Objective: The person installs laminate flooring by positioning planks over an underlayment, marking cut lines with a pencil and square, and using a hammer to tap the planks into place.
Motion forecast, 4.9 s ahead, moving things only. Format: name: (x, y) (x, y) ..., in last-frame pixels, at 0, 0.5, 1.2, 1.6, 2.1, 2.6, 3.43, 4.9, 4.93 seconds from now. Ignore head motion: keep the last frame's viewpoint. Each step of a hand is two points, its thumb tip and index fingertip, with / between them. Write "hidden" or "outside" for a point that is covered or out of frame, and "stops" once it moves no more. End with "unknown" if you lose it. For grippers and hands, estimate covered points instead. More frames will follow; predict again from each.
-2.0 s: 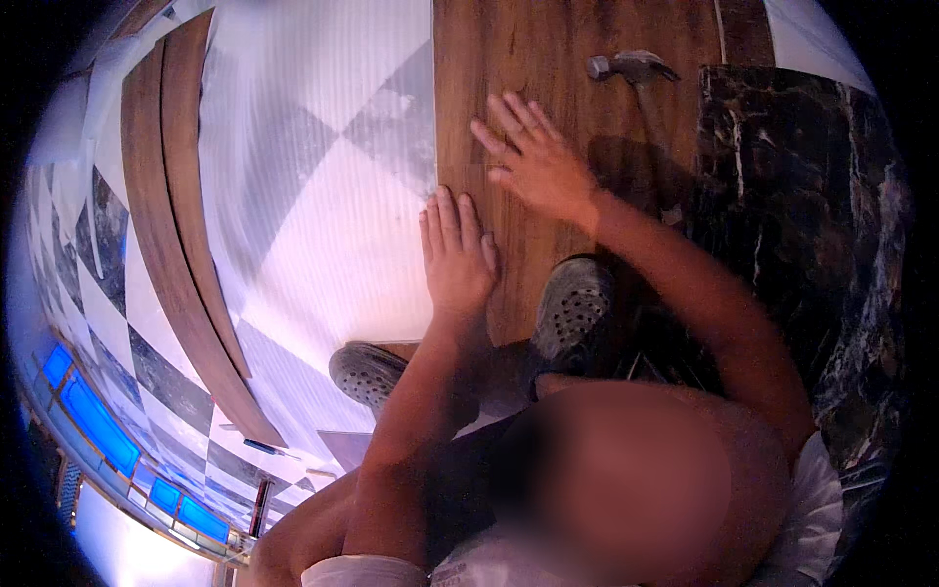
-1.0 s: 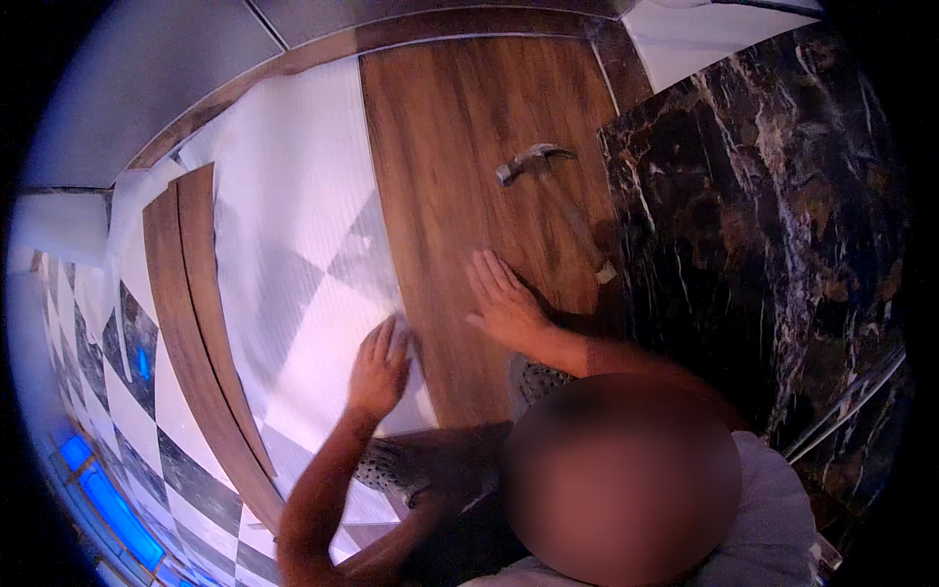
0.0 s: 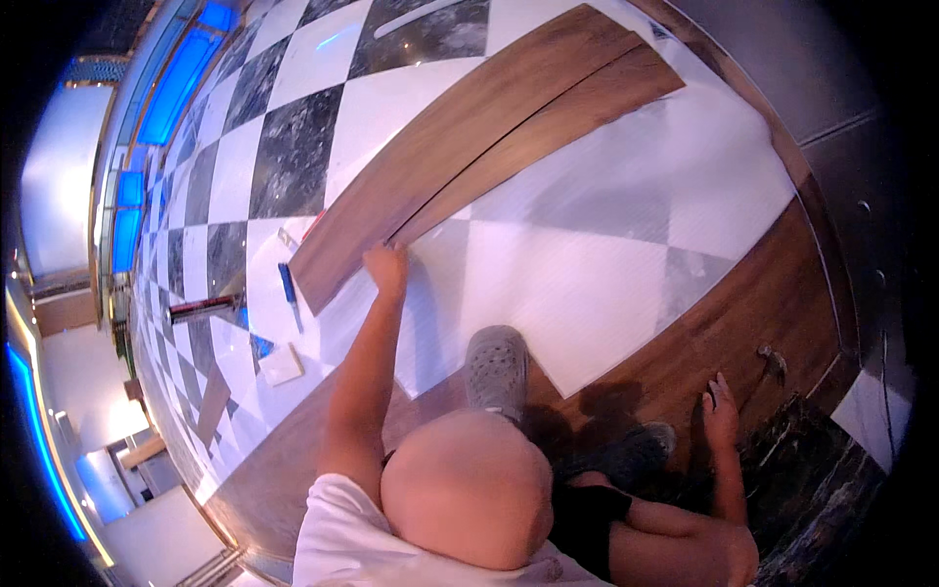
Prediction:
claw hammer: (763, 376) (763, 376) (763, 376) (763, 376) (763, 376) (771, 390) (778, 384) (730, 176) (736, 178)
white tapping block: (280, 364) (280, 364) (284, 363) (296, 329) (328, 257) (755, 191) (760, 197) (747, 207) (747, 207)
left hand: (399, 243)/(394, 247) (416, 236)/(412, 240) (316, 349)/(310, 338) (298, 365)/(287, 353) (341, 275)/(319, 230) (741, 215)/(720, 161) (734, 198)/(726, 175) (702, 154)/(700, 140) (706, 156)/(706, 141)
right hand: (706, 396)/(713, 382) (713, 382)/(716, 368) (766, 355)/(766, 343) (788, 377)/(790, 376) (749, 411)/(753, 419) (737, 385)/(749, 390) (736, 388)/(745, 393) unknown

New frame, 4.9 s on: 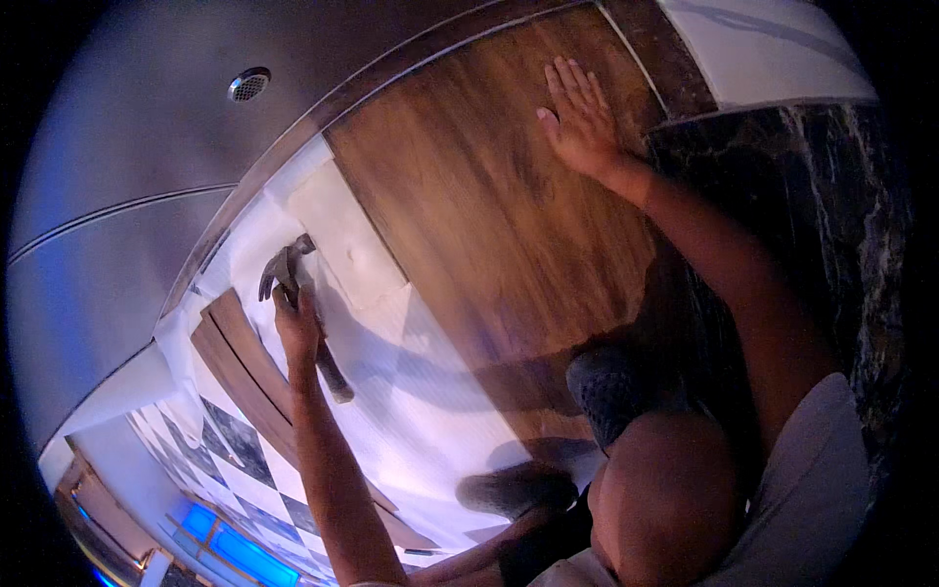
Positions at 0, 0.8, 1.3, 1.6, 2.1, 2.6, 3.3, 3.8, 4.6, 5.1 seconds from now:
claw hammer: (302, 310) (311, 384) (360, 483) (393, 503) (490, 541) (544, 528) (528, 540) stops
white tapping block: (349, 235) (349, 235) (349, 235) (349, 235) (323, 188) (561, 138) (536, 260) stops
shorter brown laminate plank: (264, 374) (264, 374) (264, 374) (264, 374) (264, 374) (264, 374) (264, 374) (319, 414) (309, 466) (419, 422)
left hand: (300, 284)/(286, 278) (310, 366)/(304, 361) (366, 470)/(353, 456) (410, 495)/(391, 482) (494, 532)/(487, 528) (532, 527)/(537, 528) (464, 519)/(460, 520) (396, 480)/(401, 476) (405, 527)/(406, 522) (500, 515)/(504, 508)

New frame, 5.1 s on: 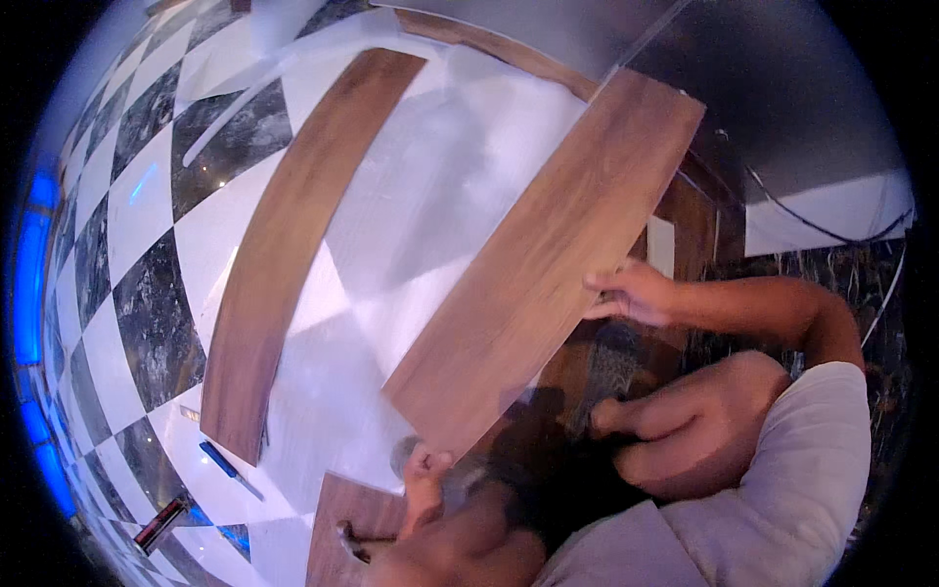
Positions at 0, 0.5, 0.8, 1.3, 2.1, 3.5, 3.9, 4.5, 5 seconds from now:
shorter brown laminate plank: (546, 261) (525, 264) (537, 250) (523, 297) (538, 277) (538, 287) (539, 285) (533, 290) (523, 288)
left hand: (447, 455)/(445, 455) (401, 466)/(390, 474) (442, 408)/(427, 376) (452, 368)/(436, 359) (465, 355)/(447, 348) stops
right hand: (591, 274)/(574, 265) (568, 277)/(551, 268) (570, 258)/(553, 249) (578, 216)/(565, 216) (588, 205)/(578, 202) (590, 205)/(582, 201) (589, 204)/(581, 202) (585, 204)/(575, 201) (576, 209)/(571, 209)

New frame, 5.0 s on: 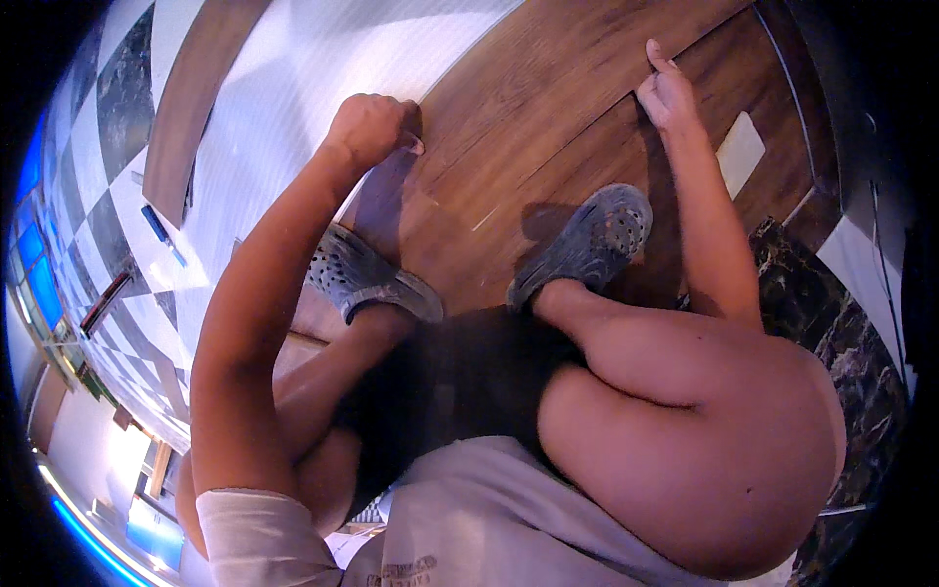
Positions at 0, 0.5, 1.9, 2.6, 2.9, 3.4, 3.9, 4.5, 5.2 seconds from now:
shorter brown laminate plank: (543, 95) (535, 95) (541, 75) (574, 50) (582, 39) (580, 35) (575, 38) (583, 32) (551, 61)
left hand: (422, 145)/(402, 124) (384, 164)/(351, 163) (369, 177)/(359, 178) (384, 168)/(367, 174) (374, 167)/(368, 175) (374, 165)/(365, 173) (371, 169)/(361, 175) (369, 165)/(360, 172) (378, 156)/(376, 160)
right hand: (654, 41)/(647, 43) (634, 44)/(636, 67) outside outside outside outside outside outside (722, 124)/(736, 117)

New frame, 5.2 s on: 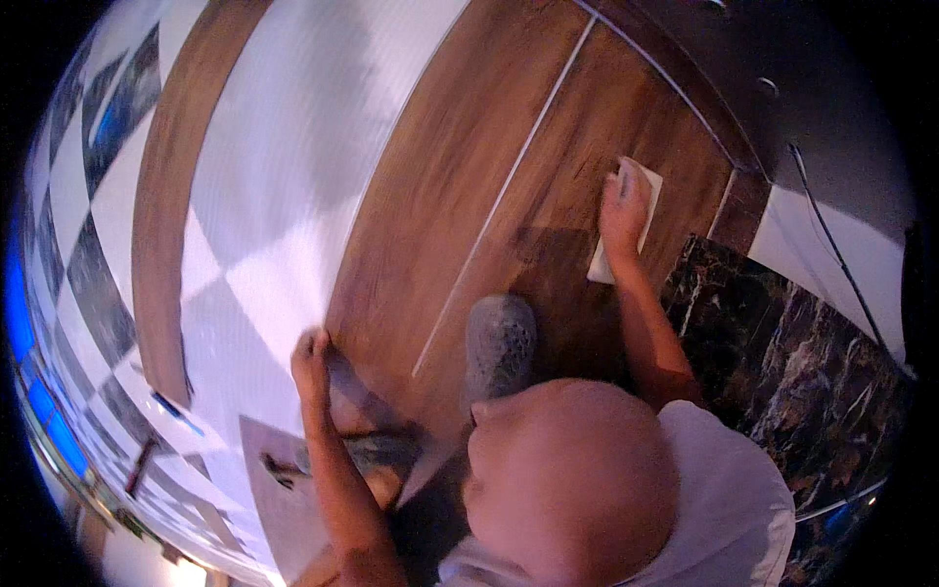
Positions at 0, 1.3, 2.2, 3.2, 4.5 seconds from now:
claw hammer: (291, 470) (291, 470) (303, 464) (275, 171) (310, 186)
shorter brown laminate plank: (436, 183) (423, 249) (390, 289) (434, 223) (425, 228)
left hand: (323, 332)/(323, 331) (327, 308)/(337, 308) (357, 300)/(361, 301) (337, 323)/(334, 334) (347, 327)/(340, 323)
right hand: (611, 177)/(623, 160) (488, 188)/(497, 197) (311, 476)/(312, 471) (286, 194)/(282, 176) (324, 205)/(322, 199)

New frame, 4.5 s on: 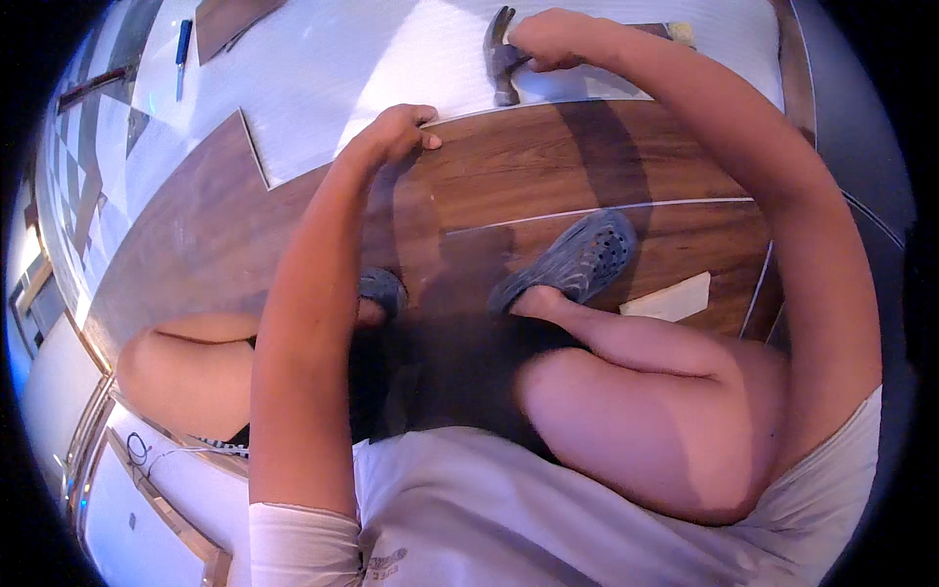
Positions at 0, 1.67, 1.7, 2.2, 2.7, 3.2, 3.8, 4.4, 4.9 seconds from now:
claw hammer: (569, 44) (556, 42) (564, 46) (597, 32) (574, 37) hidden hidden (659, 53) (674, 103)
shorter brown laminate plank: (580, 158) (579, 159) (581, 159) (581, 158) (570, 159) (569, 159) (572, 152) (561, 146) (562, 151)
left hand: (436, 144)/(429, 135) (437, 141)/(437, 120) (437, 142)/(438, 120) (432, 148)/(429, 129) (436, 149)/(430, 128) (435, 148)/(431, 126) (429, 146)/(428, 117) (404, 156)/(396, 124) (399, 158)/(392, 125)
right hand: (546, 62)/(546, 57) (532, 48)/(535, 43) (534, 50)/(536, 44) (580, 43)/(586, 37) (558, 39)/(562, 36) unknown

